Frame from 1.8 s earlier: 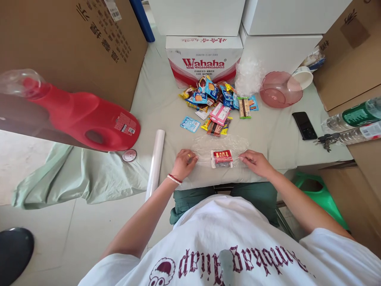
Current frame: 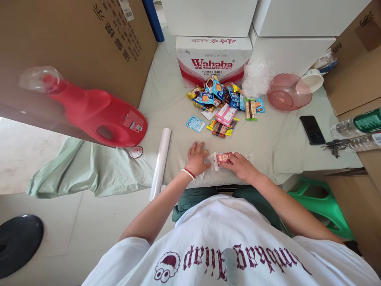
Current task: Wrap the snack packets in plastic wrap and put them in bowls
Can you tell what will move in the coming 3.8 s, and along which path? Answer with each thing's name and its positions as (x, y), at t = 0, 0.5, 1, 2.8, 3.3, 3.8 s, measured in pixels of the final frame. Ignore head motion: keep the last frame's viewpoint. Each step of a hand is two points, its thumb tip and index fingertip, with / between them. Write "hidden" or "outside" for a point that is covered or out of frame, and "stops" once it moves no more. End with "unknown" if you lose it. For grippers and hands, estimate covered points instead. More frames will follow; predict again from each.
red snack packet: (224, 159) (227, 159) (224, 158) (275, 96) stops
clear plastic wrap sheet: (223, 160) (230, 160) (228, 158) (275, 96) stops
clear plastic wrap sheet: hidden hidden hidden hidden (260, 83) (272, 87)
left hand: (211, 161)/(207, 157) (231, 161)/(231, 154) (226, 170)/(233, 161) (198, 165)/(202, 160) (198, 166)/(203, 161) (197, 166)/(202, 163)
right hand: (229, 165)/(218, 163) (233, 172)/(222, 168) (240, 156)/(238, 156) (288, 81)/(285, 85) (268, 91)/(269, 89) (292, 95)/(293, 98)

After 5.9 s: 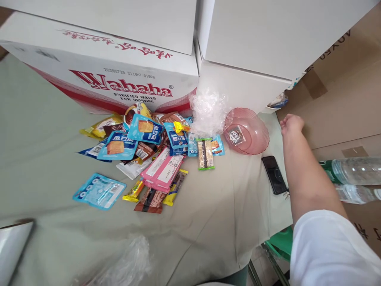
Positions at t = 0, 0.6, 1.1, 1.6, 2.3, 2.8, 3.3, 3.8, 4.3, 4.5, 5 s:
clear plastic wrap sheet: hidden outside outside outside outside outside outside (149, 275) (227, 225) (189, 229) (158, 269)
right hand: (288, 120)/(289, 115) (251, 193)/(253, 190) (120, 284)/(142, 248) (170, 276)/(189, 250) outside/(169, 278) outside outside/(187, 284) (187, 241)/(193, 231) (192, 240)/(196, 217) (182, 254)/(181, 225) (182, 244)/(182, 216)

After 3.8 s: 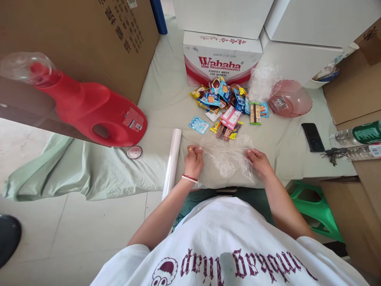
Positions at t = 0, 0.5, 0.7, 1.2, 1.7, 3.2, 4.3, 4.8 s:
clear plastic wrap sheet: (226, 160) (271, 149) (243, 152) (230, 160) (224, 166) (230, 164) stops
left hand: (202, 146)/(199, 148) (214, 156)/(220, 147) (224, 152)/(220, 143) (223, 157)/(220, 154) (202, 162)/(202, 172) (209, 176)/(211, 161) (210, 184)/(210, 161) (211, 179)/(210, 160)
right hand: (246, 149)/(246, 153) (246, 156)/(246, 150) (238, 165)/(235, 152) (238, 160)/(237, 147) (246, 153)/(243, 154) (237, 122)/(235, 119) (238, 80)/(236, 86) (218, 81)/(222, 79)

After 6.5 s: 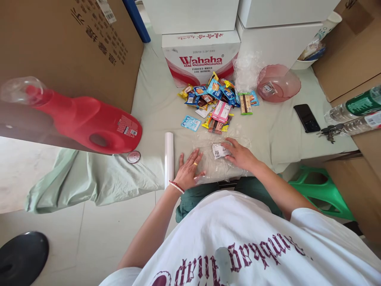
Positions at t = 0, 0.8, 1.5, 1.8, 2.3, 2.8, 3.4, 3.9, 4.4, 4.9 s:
clear plastic wrap sheet: (221, 157) (222, 153) (220, 146) (222, 146) (220, 146) (218, 149) (223, 150) (231, 152) (226, 149) (214, 148)
left hand: (205, 171)/(204, 153) (202, 150)/(201, 150) (195, 151)/(193, 145) (216, 157)/(224, 147) (216, 158)/(223, 150) (214, 160)/(223, 152) (203, 140)/(197, 141) (224, 151)/(226, 147) (223, 162)/(228, 149) (213, 165)/(218, 156)
right hand: (227, 156)/(221, 144) (239, 143)/(234, 143) (221, 152)/(214, 151) (221, 148)/(215, 144) (219, 133)/(215, 130) (222, 153)/(217, 153) (223, 156)/(213, 155) (227, 165)/(219, 163) (239, 150)/(238, 148) (212, 149)/(210, 147)

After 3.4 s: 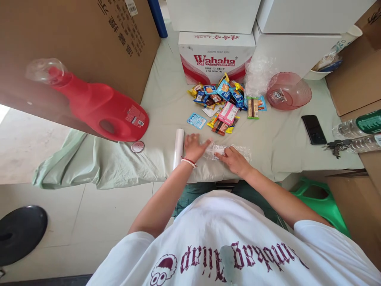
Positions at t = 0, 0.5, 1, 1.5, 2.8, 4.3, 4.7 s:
clear plastic wrap sheet: (225, 152) (232, 154) (227, 151) (216, 148) (287, 104) (290, 101) (290, 101)
white snack packet: (221, 151) (226, 155) (224, 151) (216, 148) (287, 104) (290, 101) (290, 101)
clear plastic wrap sheet: hidden hidden hidden hidden hidden (278, 73) (240, 129)
roll of plastic wrap: (179, 151) (179, 151) (179, 151) (179, 151) (138, 146) (130, 156) (130, 156)
left hand: (206, 140)/(201, 139) (226, 153)/(228, 149) (223, 163)/(230, 151) (213, 165)/(219, 157) (140, 169)/(129, 160) (166, 165)/(165, 162) (196, 158)/(200, 158)
right hand: (224, 158)/(215, 155) (227, 166)/(220, 163) (241, 153)/(240, 151) (214, 149)/(212, 147) (288, 95)/(294, 96) (302, 62)/(299, 60) (230, 149)/(229, 150)

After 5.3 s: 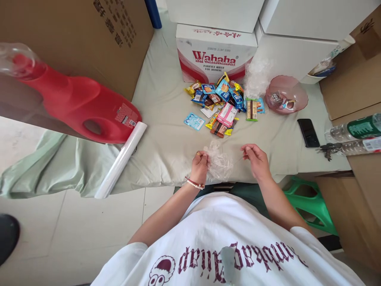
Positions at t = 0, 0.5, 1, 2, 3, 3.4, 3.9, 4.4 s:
clear plastic wrap sheet: (218, 160) (214, 173) (218, 164) (235, 161) (226, 161) stops
brown snack packet: (214, 98) (214, 98) (214, 98) (214, 98) (214, 98) (214, 98) (214, 95) (235, 89)
left hand: (209, 151)/(206, 155) (206, 157)/(205, 155) (193, 159)/(190, 154) (221, 159)/(222, 148) (205, 158)/(205, 146) stops
right hand: (243, 149)/(239, 149) (216, 169)/(211, 158) (240, 156)/(242, 155) (251, 160)/(253, 157) (255, 146)/(257, 146) (246, 115)/(244, 114) (219, 96)/(217, 94) (240, 85)/(237, 90)

